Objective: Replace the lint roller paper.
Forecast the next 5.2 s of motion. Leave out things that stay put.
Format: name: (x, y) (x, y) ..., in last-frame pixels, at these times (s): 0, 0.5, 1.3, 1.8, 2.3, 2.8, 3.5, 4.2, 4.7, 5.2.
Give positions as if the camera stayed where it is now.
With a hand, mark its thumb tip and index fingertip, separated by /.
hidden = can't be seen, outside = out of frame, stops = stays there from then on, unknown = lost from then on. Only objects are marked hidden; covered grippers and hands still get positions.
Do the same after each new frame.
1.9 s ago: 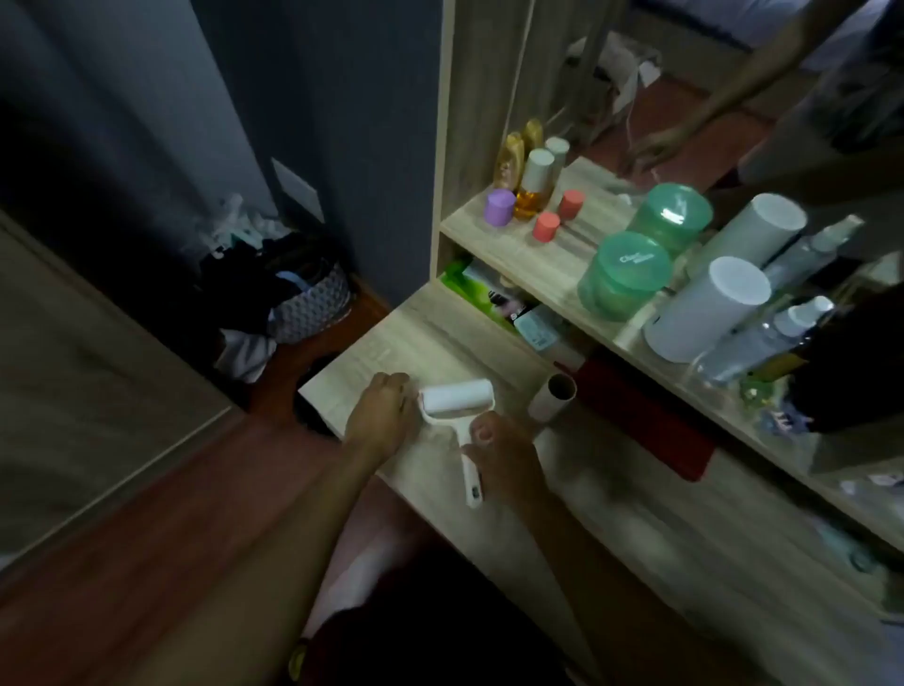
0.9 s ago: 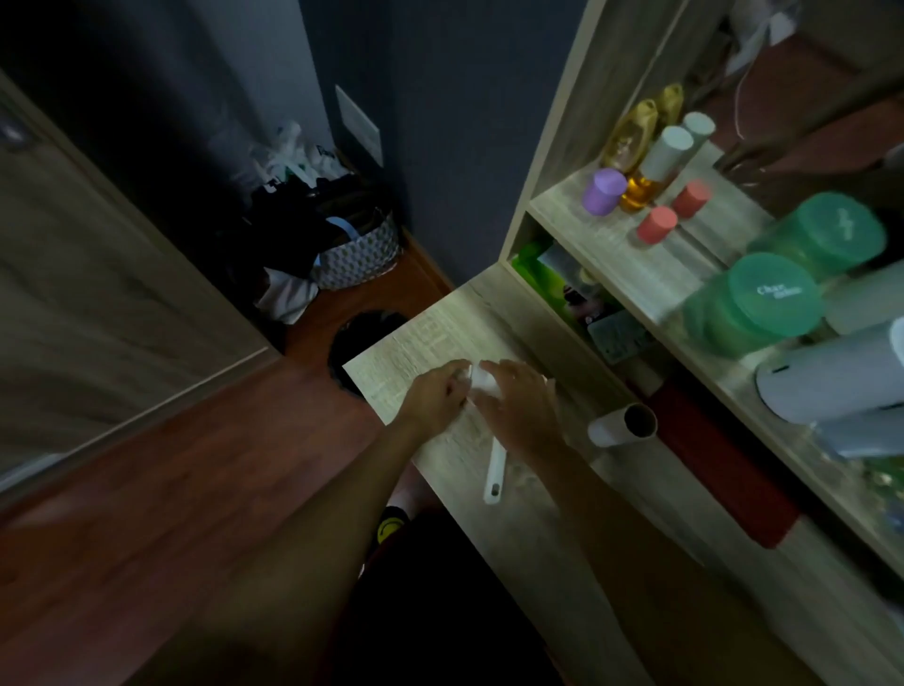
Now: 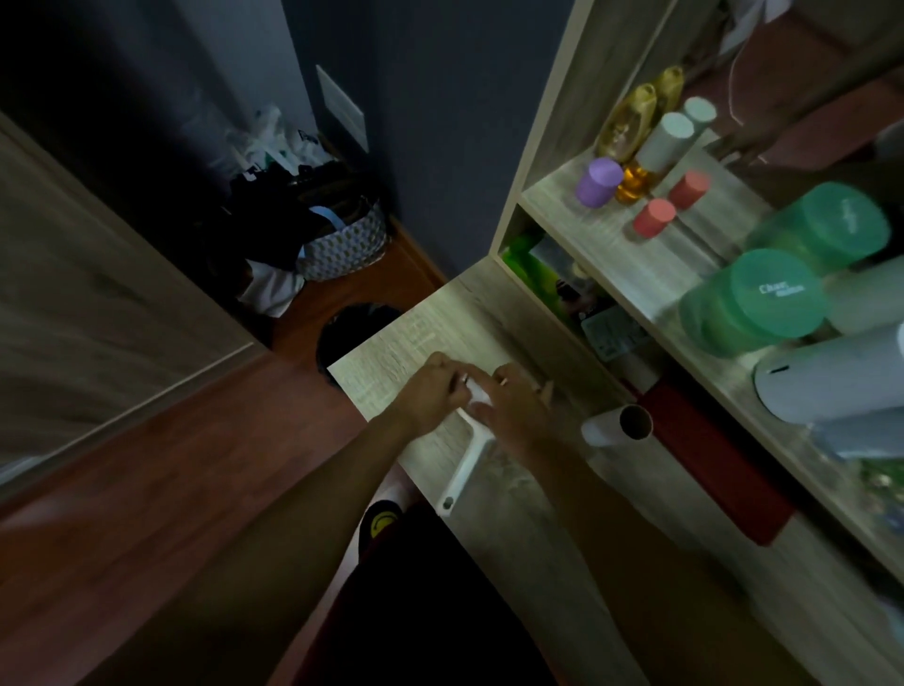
white lint roller handle: (479, 438) (475, 431) (480, 406) (483, 400) (481, 396) (458, 379) (436, 365) stops
white lint paper roll: (482, 392) (485, 381) (505, 376) (503, 366) (508, 356) (540, 359) (537, 381) (567, 374) (559, 402) (552, 413)
round white end cap: hidden hidden hidden hidden hidden (533, 396) (518, 416) (458, 429) stops
left hand: (466, 388)/(468, 373) (471, 381)/(468, 372) (494, 347)/(496, 329) (495, 338)/(497, 314) (479, 331)/(489, 303) (438, 331)/(453, 311) (488, 371)/(490, 372) (470, 425)/(474, 412) (465, 436)/(476, 404) (476, 425)/(483, 404)
right hand: (469, 401)/(465, 364) (475, 386)/(479, 351) (501, 347)/(503, 340) (499, 333)/(498, 329) (506, 313)/(511, 316) (544, 323)/(533, 336) (551, 355)/(540, 360) (583, 344)/(603, 350) (569, 378)/(586, 378) (554, 388)/(556, 374)

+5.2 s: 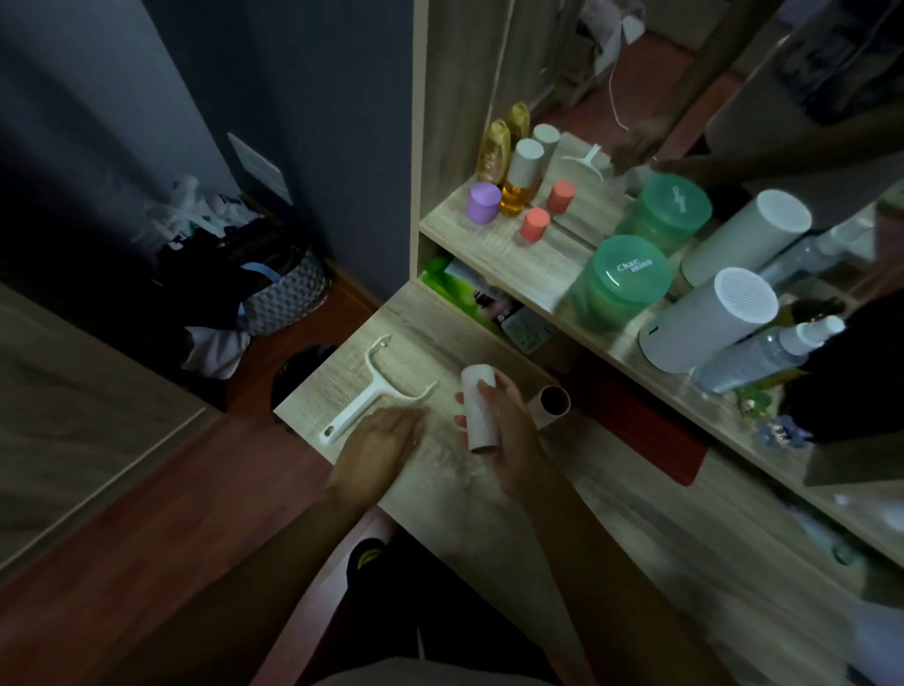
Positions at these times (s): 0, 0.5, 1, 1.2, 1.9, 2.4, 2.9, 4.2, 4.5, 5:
white lint paper roll: (480, 407) (475, 415) (473, 419) (476, 419) (499, 377) (508, 381) (402, 322) (299, 392) (313, 409) (316, 403)
left hand: (416, 432)/(422, 413) (458, 372)/(468, 375) (463, 377)/(470, 386) (465, 379)/(469, 388) (456, 425)/(450, 396) (456, 443)/(453, 402) (285, 358)/(264, 331) (233, 368)/(233, 362) (274, 396)/(272, 388) (279, 410)/(275, 400)
right hand: (476, 384)/(479, 372) (467, 389)/(465, 395) (468, 394)/(469, 396) (478, 405)/(472, 411) (508, 373)/(518, 365) (515, 381)/(525, 372) (403, 343)/(409, 312) (276, 389)/(292, 380) (297, 401)/(307, 396) (302, 400)/(317, 387)

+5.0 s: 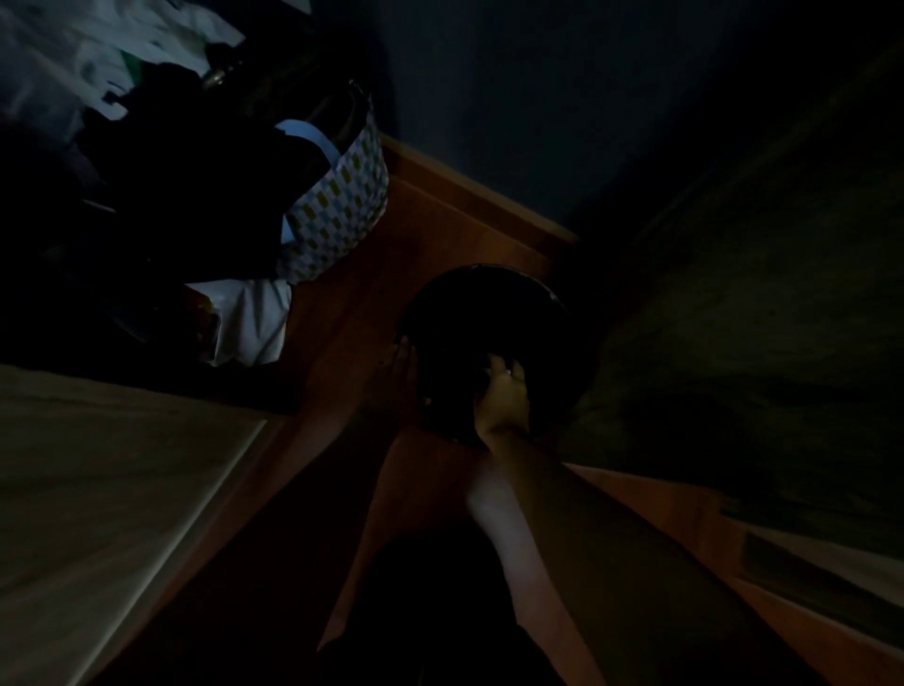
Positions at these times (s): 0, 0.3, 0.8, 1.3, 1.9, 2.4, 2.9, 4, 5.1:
left hand: (428, 409)/(400, 388) (436, 384)/(411, 336) (359, 245)/(305, 278) unknown
right hand: (476, 384)/(489, 352) (478, 388)/(495, 347) (478, 318)/(543, 255) unknown

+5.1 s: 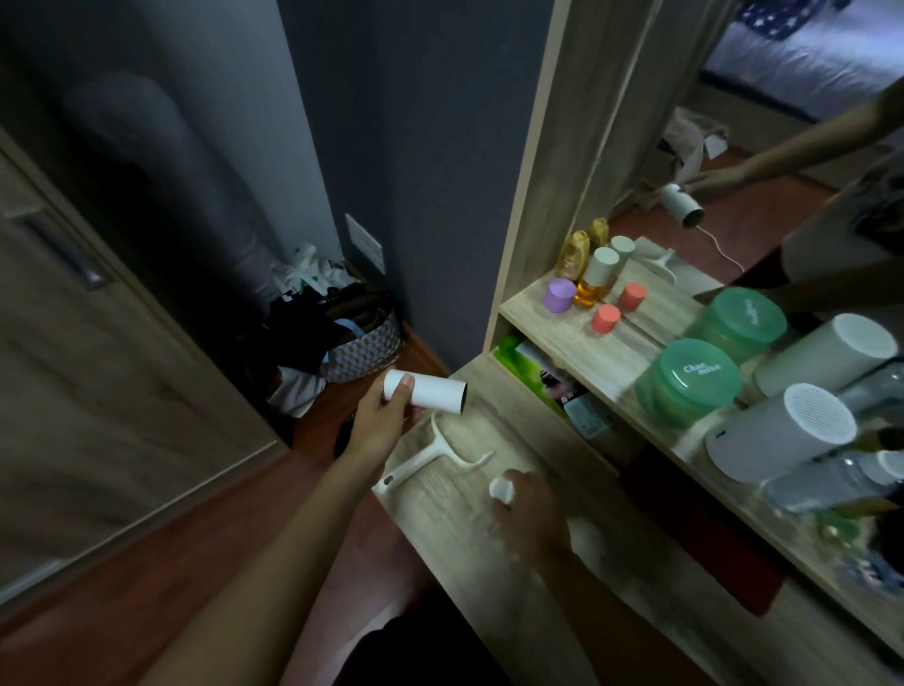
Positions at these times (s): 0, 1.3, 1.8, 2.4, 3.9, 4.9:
white lint roller handle: (436, 448) (436, 448) (436, 448) (436, 449) (423, 380) (420, 387)
white lint paper roll: (425, 392) (462, 373) (436, 410) (364, 409) (390, 356) (397, 360)
round white end cap: (500, 489) (483, 342) (452, 378) hidden hidden hidden
left hand: (408, 376)/(414, 376) (434, 373)/(454, 401) (437, 385)/(441, 365) (347, 383)/(383, 396) (368, 323)/(406, 347) (386, 329)/(410, 359)
right hand: (490, 493)/(502, 477) (464, 363)/(481, 332) (445, 387)/(438, 388) (441, 444)/(449, 447) (420, 324)/(424, 315) (425, 332)/(419, 316)

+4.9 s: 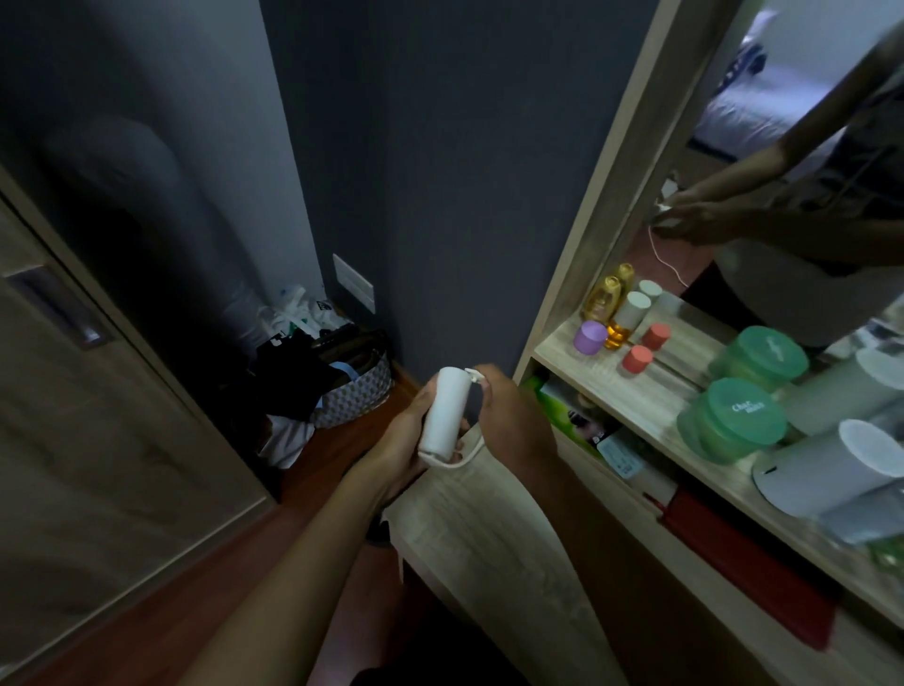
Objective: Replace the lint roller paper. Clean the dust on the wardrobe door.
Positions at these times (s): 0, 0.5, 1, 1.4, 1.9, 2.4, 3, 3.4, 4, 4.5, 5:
white lint roller handle: (475, 441) (469, 448) (473, 444) (467, 454) (454, 409) (431, 382) (150, 405) (66, 362) (117, 334) (117, 343) (107, 347)
white lint paper roll: (445, 413) (448, 422) (450, 420) (445, 427) (417, 393) (408, 344) (108, 379) (52, 343) (108, 321) (104, 335) (91, 339)
wooden sliding wardrobe door: (92, 446) (92, 446) (92, 446) (92, 446) (92, 446) (92, 446) (92, 446) (92, 446) outside outside outside
left hand: (439, 383)/(462, 412) (461, 386)/(478, 402) (456, 406)/(479, 413) (445, 394)/(460, 415) (412, 359)/(438, 379) (379, 379)/(372, 343) (25, 465)/(9, 393) outside outside/(19, 295) (5, 366)/(38, 300) outside
right hand: (484, 385)/(473, 368) (470, 390)/(466, 381) (478, 380)/(465, 388) (450, 390)/(456, 383) (443, 443)/(456, 369) (430, 407)/(434, 404) (179, 445)/(172, 410) (90, 396)/(96, 347) (126, 360)/(142, 324) (128, 366)/(138, 332) (118, 370)/(125, 337)

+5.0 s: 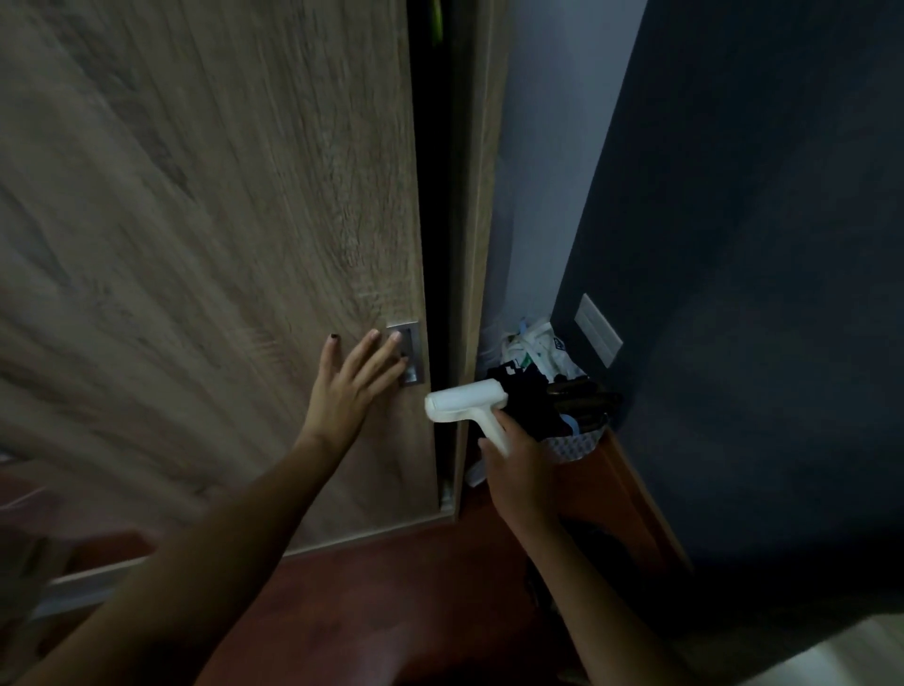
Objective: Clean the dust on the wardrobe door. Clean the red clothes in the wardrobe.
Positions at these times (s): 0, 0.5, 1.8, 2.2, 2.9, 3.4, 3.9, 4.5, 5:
white lint roller handle: (482, 414) (387, 404) (208, 419) (190, 423) (210, 299) (340, 177) (297, 170) (121, 84) (171, 295)
white lint paper roll: (466, 397) (368, 388) (187, 405) (167, 410) (167, 261) (303, 138) (257, 136) (56, 28) (124, 278)
wooden sliding wardrobe door: (226, 276) outside outside outside hidden hidden hidden hidden hidden
red polo shirt: hidden (204, 179) (204, 179) (204, 179) (204, 179) (242, 197) (183, 206) (163, 219) (142, 214)
left hand: (356, 396)/(400, 350) (232, 429)/(265, 373) outside/(20, 424) outside (47, 301)/(59, 278) (205, 87)/(185, 99) (56, 195)/(61, 192) outside outside
right hand: (482, 439)/(491, 403) (393, 432)/(399, 395) (214, 449)/(219, 407) (196, 452)/(199, 413) (220, 345)/(219, 295) (341, 221)/(353, 178) (307, 212)/(306, 168) (130, 113)/(129, 100) (177, 311)/(177, 316)

